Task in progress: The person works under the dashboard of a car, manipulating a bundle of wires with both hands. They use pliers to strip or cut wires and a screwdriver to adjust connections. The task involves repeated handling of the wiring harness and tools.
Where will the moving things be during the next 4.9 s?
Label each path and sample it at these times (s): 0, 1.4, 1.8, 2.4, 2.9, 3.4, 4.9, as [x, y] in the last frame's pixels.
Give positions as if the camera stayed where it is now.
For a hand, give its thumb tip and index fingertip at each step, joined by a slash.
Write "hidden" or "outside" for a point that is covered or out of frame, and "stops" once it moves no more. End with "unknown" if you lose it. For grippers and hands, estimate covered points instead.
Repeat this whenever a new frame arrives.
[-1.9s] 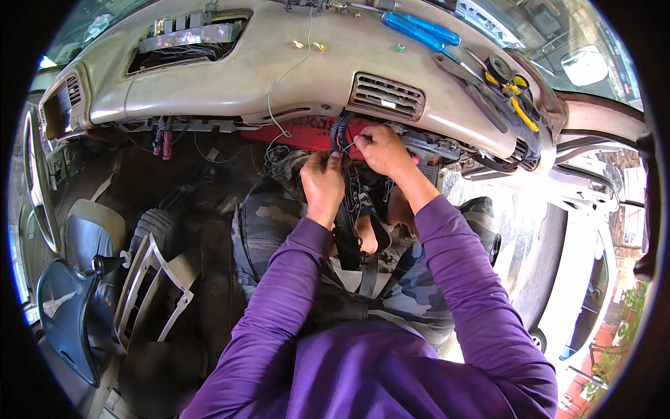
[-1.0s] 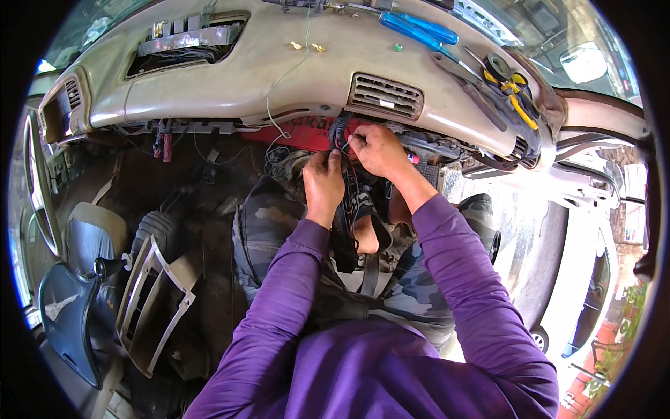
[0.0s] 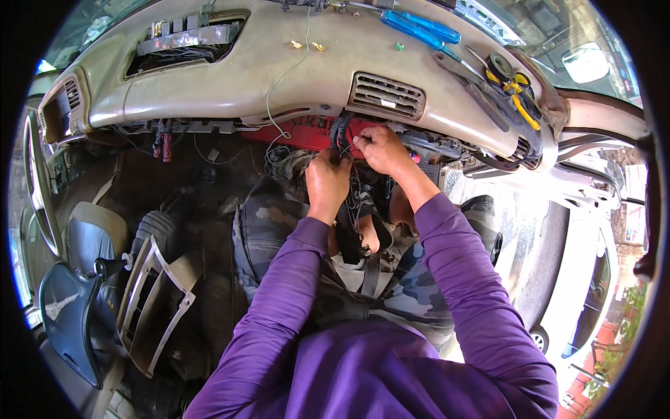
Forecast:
yellow-handled long-nose pliers: [511, 89] [511, 89] [504, 81] [520, 89] [368, 210] [361, 199] [359, 190]
left hand: [347, 159]/[339, 159] [342, 148]/[348, 158] [343, 146]/[349, 153] [346, 149]/[352, 153] [343, 138]/[350, 148] [349, 143]/[355, 149] [351, 140]/[355, 145]
right hand: [354, 138]/[357, 137] [508, 113]/[511, 108] [522, 104]/[516, 89] [510, 121]/[505, 123] [375, 219]/[362, 231] [374, 199]/[352, 212] [369, 185]/[358, 198]

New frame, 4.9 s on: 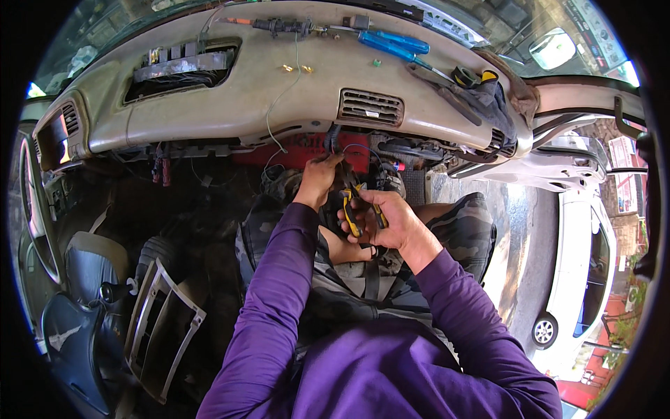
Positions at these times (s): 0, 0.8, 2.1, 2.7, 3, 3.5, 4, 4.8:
yellow-handled long-nose pliers: [354, 196] [341, 208] [345, 209] [358, 206] [362, 196] [364, 193] [353, 205] [392, 184]
right hand: [362, 191]/[353, 204] [332, 220]/[330, 223] [335, 226]/[343, 219] [364, 218]/[353, 226] [377, 200]/[366, 213] [376, 197]/[368, 207] [344, 230]/[344, 223] [399, 202]/[404, 200]

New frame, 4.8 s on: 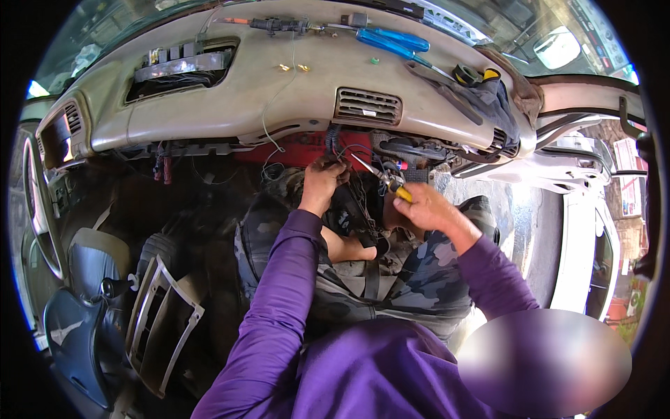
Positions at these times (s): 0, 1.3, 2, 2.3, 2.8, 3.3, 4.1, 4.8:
yellow-handled long-nose pliers: [392, 183] hidden [399, 172] [393, 170] [385, 168] [381, 171] [391, 158] [380, 178]
black wiring harness bundle: [342, 183] [345, 222] [344, 183] stops
left hand: [341, 164]/[343, 160] [356, 153]/[359, 146] [341, 157]/[340, 162] [336, 155]/[340, 164] [331, 154]/[337, 161] [330, 154]/[336, 160] [333, 152]/[340, 157] [329, 153]/[335, 157]
right hand: [398, 202]/[403, 200] [362, 180]/[363, 164] [409, 184]/[417, 179] [400, 181]/[408, 175] [392, 180]/[399, 174] [384, 182]/[390, 178] [408, 177]/[412, 171] [385, 189]/[393, 186]

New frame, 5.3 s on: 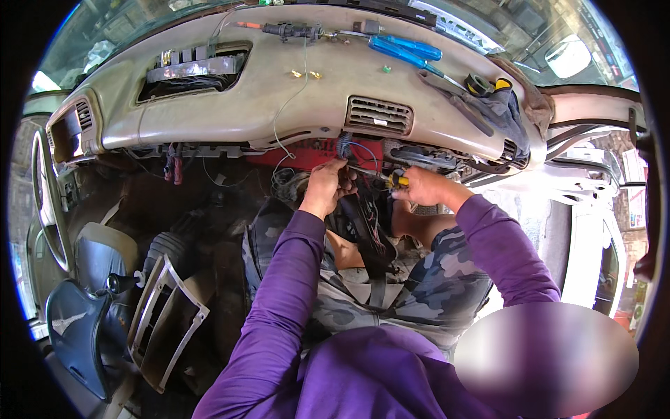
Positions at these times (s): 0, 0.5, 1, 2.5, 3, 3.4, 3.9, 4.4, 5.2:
yellow-handled long-nose pliers: [393, 179] [392, 193] [391, 210] [361, 214] [401, 188] [401, 183] [397, 183] [402, 224] [504, 95]
black wiring harness bundle: [352, 186] [347, 140] [351, 188] [349, 181] [352, 186] [351, 185] [347, 185] stops
left hand: [342, 160]/[348, 165] [362, 160]/[369, 158] [349, 160]/[358, 164] [348, 158]/[355, 161] [354, 165]/[352, 167] [346, 167]/[341, 172] [345, 166]/[340, 170] [347, 164]/[338, 166] [347, 167]/[342, 173]
right hand: [394, 196]/[405, 191] [384, 176]/[386, 163] [397, 222]/[395, 233] [351, 225]/[368, 222] [402, 205]/[410, 208] [403, 198]/[409, 200] [397, 195]/[405, 195] [412, 242]/[410, 237] [504, 104]/[512, 96]

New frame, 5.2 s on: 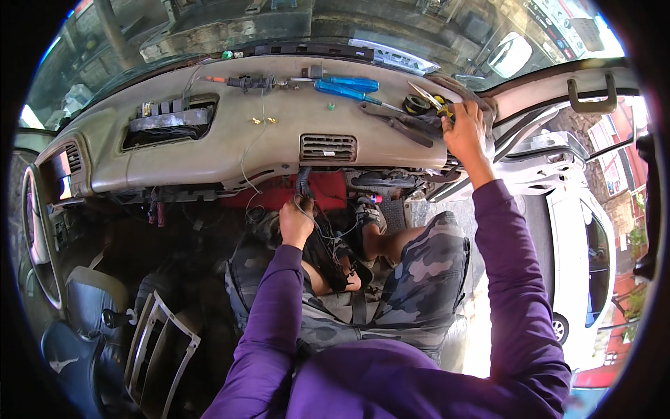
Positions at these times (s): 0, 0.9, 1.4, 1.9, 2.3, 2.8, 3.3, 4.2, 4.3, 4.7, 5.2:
black wiring harness bundle: [313, 218] [312, 216] [316, 214] [314, 212] [307, 206] [304, 193] [326, 173] [331, 186] [332, 186] [333, 184] [331, 180]
left hand: [311, 199]/[308, 205] [309, 202]/[305, 206] [314, 200]/[309, 205] [315, 200]/[306, 202] [309, 193]/[278, 180] [310, 186]/[298, 183] [334, 172]/[321, 153] [332, 179]/[335, 176] [335, 182]/[338, 180] [333, 179]/[335, 183] [339, 183]/[340, 180]
right hand: [445, 117]/[452, 108] [368, 218]/[370, 213] [391, 151]/[393, 165] [376, 143]/[384, 154] [332, 128]/[344, 127] [327, 133]/[342, 136] [324, 149]/[334, 150] [331, 171]/[326, 170] [332, 174]/[329, 173] [331, 174]/[331, 159] [423, 139]/[427, 127]

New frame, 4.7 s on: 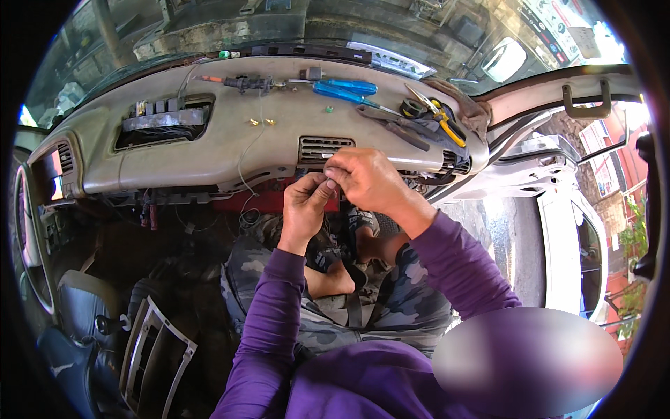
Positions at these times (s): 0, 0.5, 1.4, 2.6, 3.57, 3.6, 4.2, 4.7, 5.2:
dark rusty wire cutters: [392, 124] [397, 122] [357, 222] [364, 236] [402, 147] [403, 145] [396, 132] stops
roll of black electrical tape: [412, 108] [412, 108] [412, 108] [412, 108] [412, 108] [412, 108] [417, 97] [334, 208] [335, 202]
black wiring harness bundle: [333, 186] [331, 183] [335, 185] [332, 196] [309, 192] [309, 192] [298, 199] [312, 202] [316, 186]
left hand: [333, 182]/[334, 185] [339, 185]/[340, 183] [338, 194]/[337, 174] [331, 193]/[338, 185] [305, 187]/[307, 179] [303, 186]/[305, 179] [277, 190]/[278, 186] [301, 205]/[303, 195] [350, 249]/[325, 192]
right hand: [331, 176]/[332, 161] [422, 142]/[426, 130] [373, 235]/[353, 236] [390, 242]/[369, 254] [415, 175]/[426, 163] [419, 165]/[429, 152] [423, 107]/[420, 97] [330, 209]/[325, 214] [323, 214]/[319, 207]

